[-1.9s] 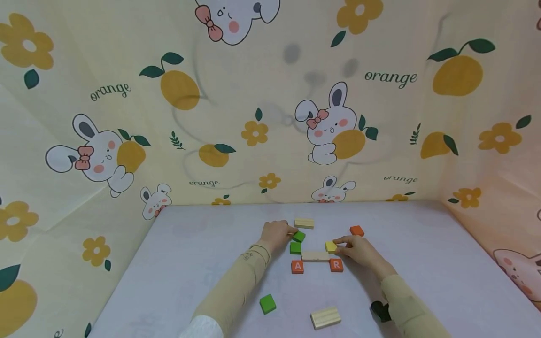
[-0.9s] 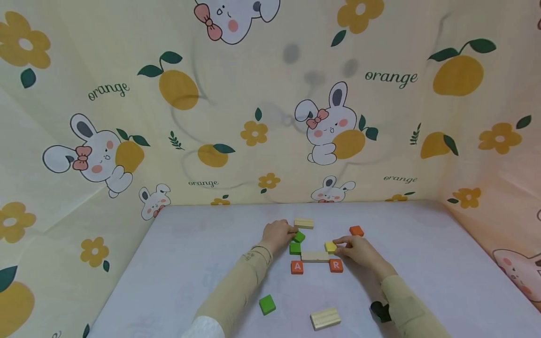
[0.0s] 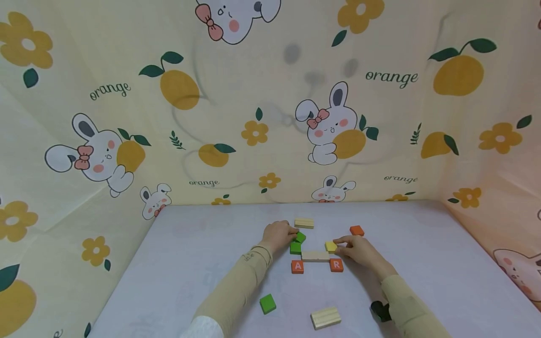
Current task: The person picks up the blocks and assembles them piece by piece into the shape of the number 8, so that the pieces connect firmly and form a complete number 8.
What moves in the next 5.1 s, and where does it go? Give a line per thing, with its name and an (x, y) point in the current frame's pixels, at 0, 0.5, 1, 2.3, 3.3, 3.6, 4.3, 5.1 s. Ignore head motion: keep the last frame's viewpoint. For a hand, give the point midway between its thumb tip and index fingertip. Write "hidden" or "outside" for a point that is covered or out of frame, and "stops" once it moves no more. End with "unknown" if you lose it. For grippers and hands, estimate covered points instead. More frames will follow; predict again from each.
green square block: (268, 303) (268, 303) (268, 303) (268, 303) (268, 303) (270, 302) (288, 293) (303, 283)
left hand: (303, 234) (302, 233) (295, 237) (275, 305) (268, 308) (270, 305) (287, 296) (303, 289)

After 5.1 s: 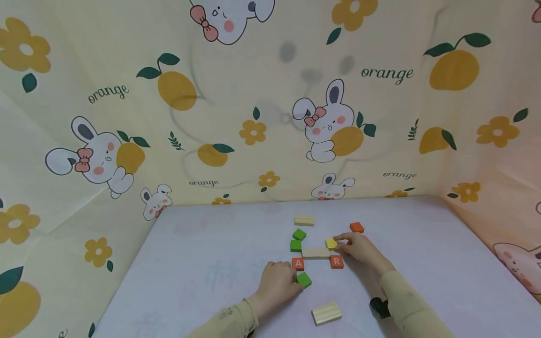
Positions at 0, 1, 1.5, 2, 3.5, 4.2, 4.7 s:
black letter K block: hidden hidden hidden hidden (389, 275) (388, 276) (370, 274)
right hand: (339, 244) (339, 244) (339, 244) (342, 242) (399, 271) (398, 277) (380, 278)

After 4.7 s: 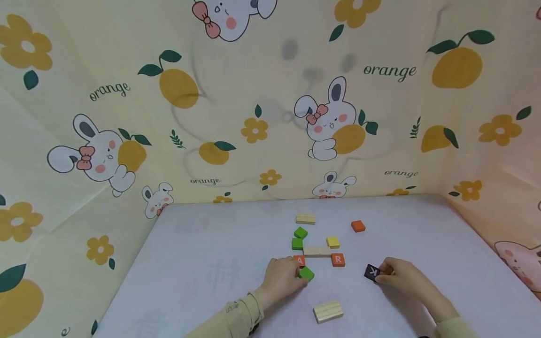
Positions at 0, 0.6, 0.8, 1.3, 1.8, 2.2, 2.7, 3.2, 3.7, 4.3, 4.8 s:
black letter K block: (372, 272) (351, 275) (345, 274) (335, 275) stops
plain wooden rectangular block: (329, 311) (329, 311) (329, 311) (329, 311) (329, 311) (329, 311) (329, 311) (329, 311) (327, 311) (323, 293) (321, 288)
right hand: (382, 276) (361, 277) (355, 278) (346, 279) (345, 278) (345, 279) (345, 278) (337, 297) (336, 308) (331, 293) (331, 287)

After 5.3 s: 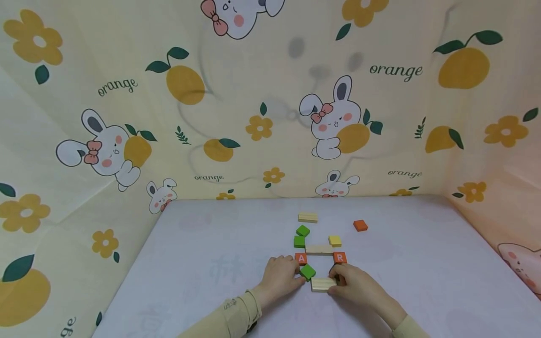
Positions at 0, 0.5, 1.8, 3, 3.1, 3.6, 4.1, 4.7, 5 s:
plain orange square block: (360, 225) (360, 225) (360, 225) (357, 225) (355, 226) (341, 226) (332, 227) (328, 229) (328, 229)
right hand: (333, 285) (333, 285) (368, 226) (366, 224) (364, 224) (349, 224) (341, 226) (336, 228) (336, 228)

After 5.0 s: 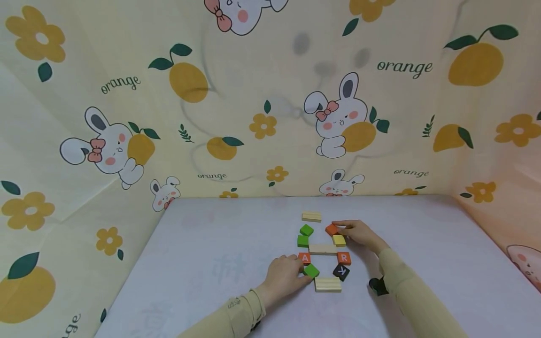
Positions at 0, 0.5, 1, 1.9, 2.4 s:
right hand: (340, 227) (342, 223) (332, 218) (319, 215) (321, 217)

